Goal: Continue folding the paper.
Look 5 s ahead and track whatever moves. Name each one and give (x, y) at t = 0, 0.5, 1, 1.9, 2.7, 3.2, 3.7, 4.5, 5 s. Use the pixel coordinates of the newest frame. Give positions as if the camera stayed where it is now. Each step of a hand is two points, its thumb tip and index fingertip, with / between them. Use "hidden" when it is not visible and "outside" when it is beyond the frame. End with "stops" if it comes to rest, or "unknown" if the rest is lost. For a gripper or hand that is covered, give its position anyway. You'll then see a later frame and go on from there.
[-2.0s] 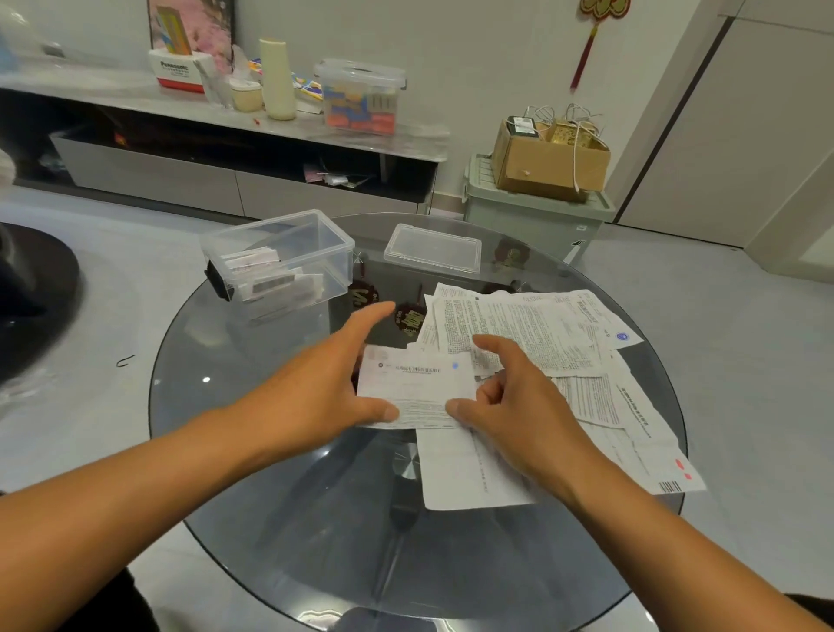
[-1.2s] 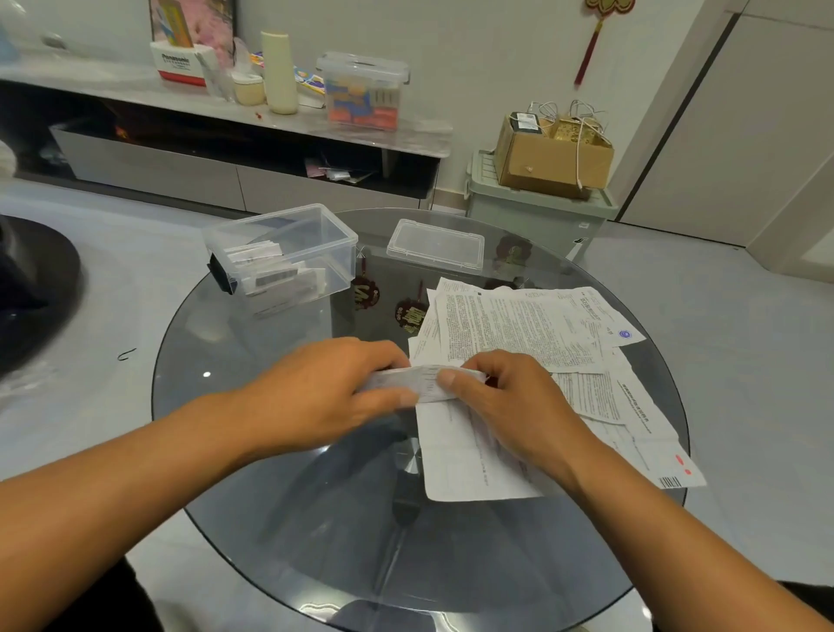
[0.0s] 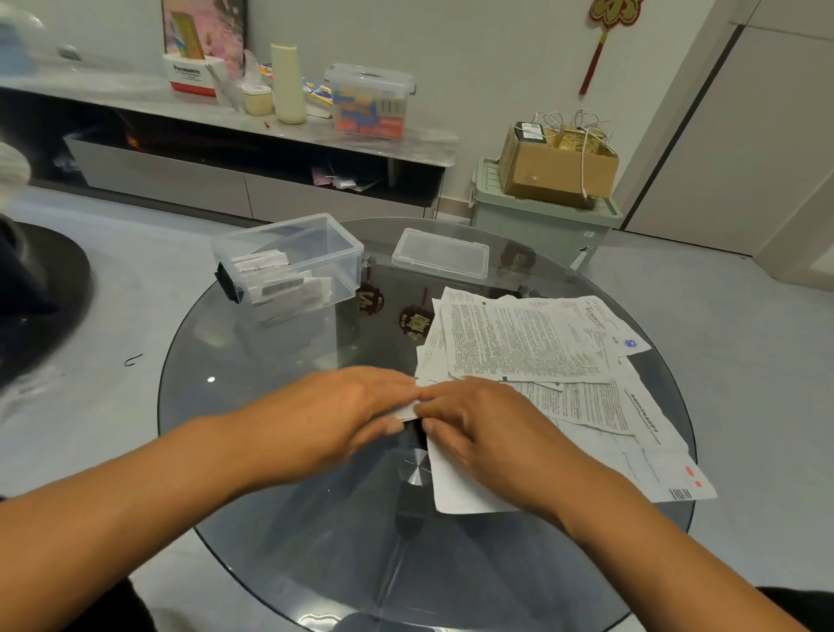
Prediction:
white printed leaflet with small logos: (408, 409) (360, 348) (331, 322) (355, 328) stops
densely printed white leaflet: (530, 340) (533, 330) (533, 333) (469, 414) (476, 389) (488, 384) (485, 403) (478, 386) (462, 409)
left hand: (410, 420)/(440, 391) (312, 362)/(337, 349) (393, 381)/(368, 326) (446, 470)/(460, 337) (455, 413)/(459, 328) (452, 397)/(463, 380) (455, 405)/(474, 376) (486, 408)/(462, 381) (462, 428)/(458, 391)
right hand: (424, 416)/(426, 431) (473, 362)/(487, 360) (469, 357)/(486, 353) (527, 444)/(516, 463) (515, 403)/(533, 350) (500, 421)/(492, 378) (505, 402)/(527, 371) (474, 404)/(490, 348) (474, 432)/(469, 403)

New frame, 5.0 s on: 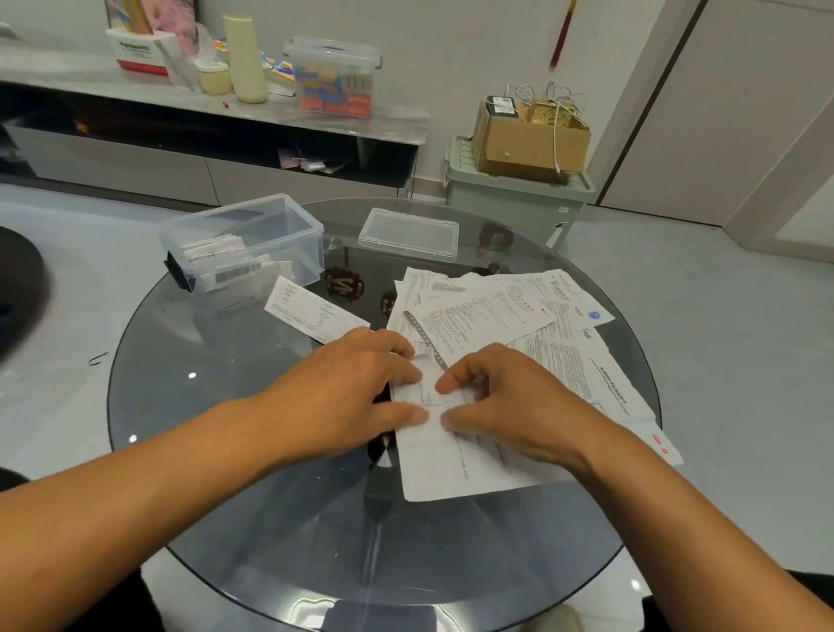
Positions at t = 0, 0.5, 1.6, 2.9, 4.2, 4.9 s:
densely printed white leaflet: (427, 388) (412, 379) (407, 377) (334, 345) (254, 338) (254, 338)
small leaflet with dark stripe: (477, 319) (477, 319) (477, 319) (466, 315) (445, 428) (437, 372)
left hand: (429, 408)/(427, 371) (412, 395)/(408, 380) (409, 369)/(408, 353) (318, 338)/(316, 345) (421, 424)/(435, 400) (419, 396)/(418, 304)
right hand: (443, 411)/(438, 382) (415, 388)/(415, 364) (408, 372)/(427, 392) (405, 348)/(408, 328) (465, 444)/(451, 392) (462, 363)/(481, 385)

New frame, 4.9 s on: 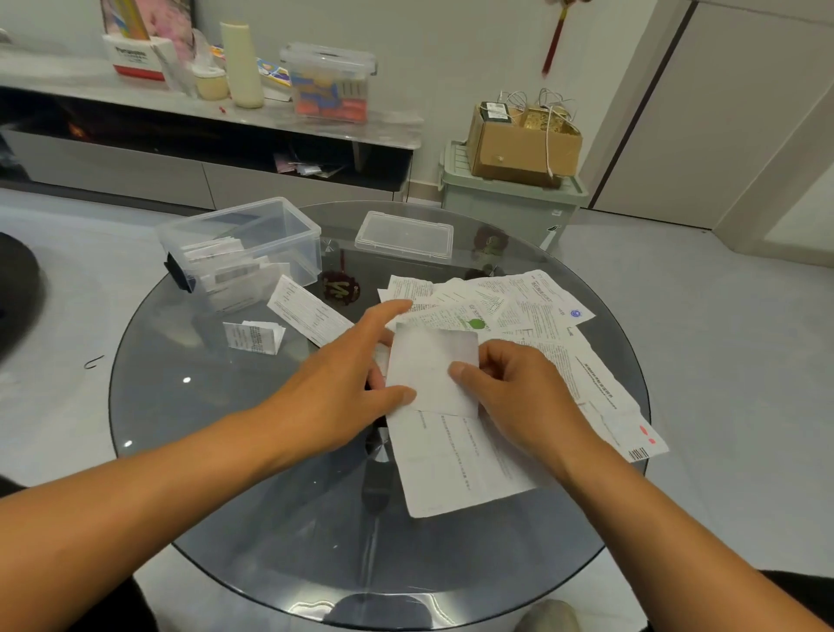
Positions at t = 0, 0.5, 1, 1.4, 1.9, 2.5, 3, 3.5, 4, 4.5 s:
small leaflet with dark stripe: (433, 367) (441, 374) (445, 377) (435, 383) (415, 377) (415, 375) (405, 358) (292, 341) (284, 366) (284, 366)
small white paper slip: (430, 317) (430, 317) (430, 317) (430, 317) (430, 317) (430, 317) (430, 317) (430, 317) (406, 331) (415, 380)
left hand: (416, 393)/(414, 304) (405, 385)/(426, 365) (413, 389)/(426, 369) (432, 422)/(426, 382) (430, 391)/(413, 367) (413, 376)/(406, 374) (397, 371)/(389, 349) (290, 324)/(292, 331) (332, 311)/(332, 309) (410, 424)/(431, 340)
right hand: (457, 361)/(476, 383) (420, 424)/(436, 361) (443, 377)/(467, 355) (443, 368)/(445, 361) (413, 385)/(437, 374) (420, 375)/(417, 367) (426, 352)/(414, 346) (452, 334)/(453, 321) (383, 364)/(416, 320) (447, 403)/(434, 403)

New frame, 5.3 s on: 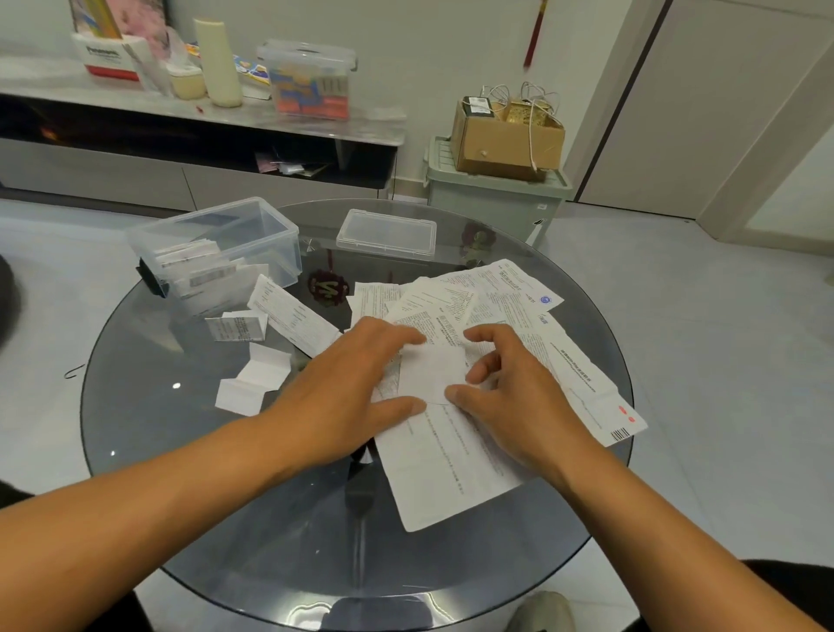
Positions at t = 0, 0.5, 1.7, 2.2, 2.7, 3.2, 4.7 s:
small white paper slip: (431, 373) (427, 376) (413, 370) (398, 356) (322, 409) (256, 428) (256, 428)
white printed paper slip: hidden (420, 333) (420, 333) (420, 333) (420, 333) (374, 349) (457, 394)
left hand: (427, 400)/(427, 344) (433, 385)/(429, 371) (416, 359)/(400, 369) (415, 372)/(413, 322) (276, 396)/(286, 340) (259, 353)/(293, 342) (419, 400)/(405, 398)
right hand: (448, 382)/(464, 333) (436, 375)/(434, 381) (422, 374)/(424, 363) (397, 368)/(413, 334) (340, 386)/(336, 350) (332, 381)/(352, 324) (471, 410)/(490, 412)

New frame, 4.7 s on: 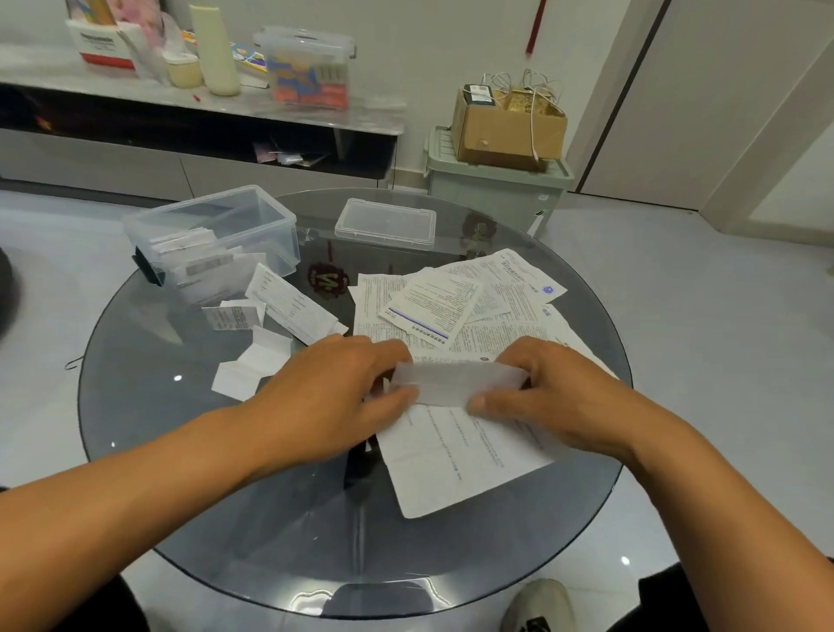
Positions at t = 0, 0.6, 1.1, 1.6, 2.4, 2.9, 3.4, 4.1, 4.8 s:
white printed paper slip: (456, 383) (462, 383) (453, 382) (416, 364) (413, 373) (410, 383) (241, 354) (221, 359) (200, 364)
small leaflet with blue stripe: (431, 306) (431, 306) (431, 306) (431, 306) (431, 306) (431, 306) (431, 306) (414, 296) (418, 385)
left hand: (417, 389)/(403, 386) (418, 395)/(441, 389) (462, 408)/(418, 398) (415, 384)/(419, 331) (409, 388)/(410, 356) (404, 390)/(408, 368) (227, 349)/(233, 339) (274, 300)/(278, 281) (399, 432)/(392, 392)
right hand: (470, 399)/(489, 401) (471, 362)/(505, 382) (456, 331)/(456, 318) (429, 371)/(442, 330) (419, 384)/(444, 372) (404, 391)/(418, 372) (404, 346)/(405, 341) (412, 312)/(428, 312) (451, 385)/(450, 395)

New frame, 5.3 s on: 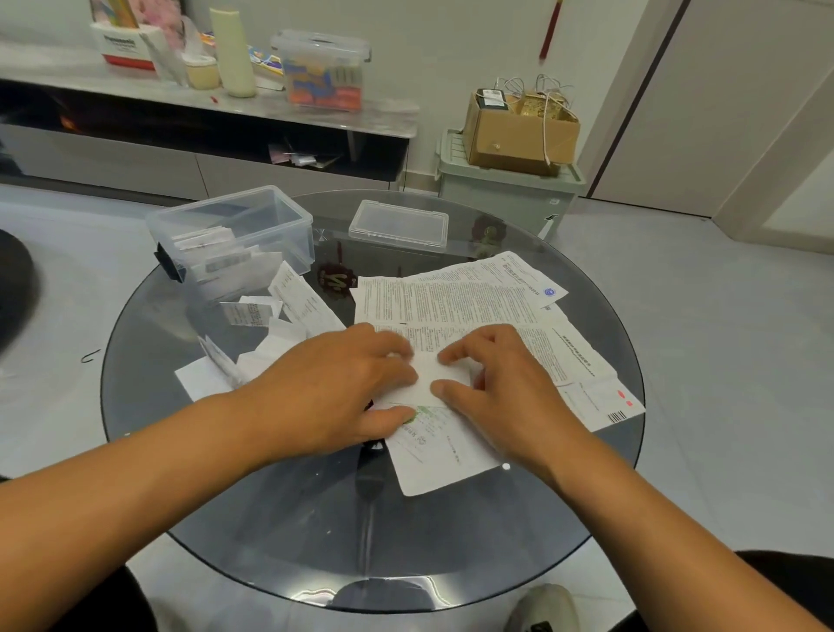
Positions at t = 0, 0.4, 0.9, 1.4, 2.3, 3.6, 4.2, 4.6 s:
small leaflet with blue stripe: (427, 378) (428, 370) (434, 384) (427, 373) (424, 362) (258, 338) stops
small leaflet with green dot: (420, 429) (420, 429) (420, 429) (420, 429) (420, 429) (397, 418) (462, 400) (442, 396)
left hand: (418, 410)/(426, 374) (405, 391)/(417, 374) (412, 402)/(416, 388) (428, 396)/(412, 392) (397, 382)/(403, 370) (391, 404)/(418, 360) (426, 432)/(423, 397) (426, 422)/(441, 356)
right hand: (431, 385)/(438, 351) (433, 392)/(438, 364) (455, 349)/(468, 385) (454, 395)/(435, 359) (412, 364)/(434, 347) (407, 394)/(425, 418) (461, 401)/(468, 410) (440, 384)/(454, 333)

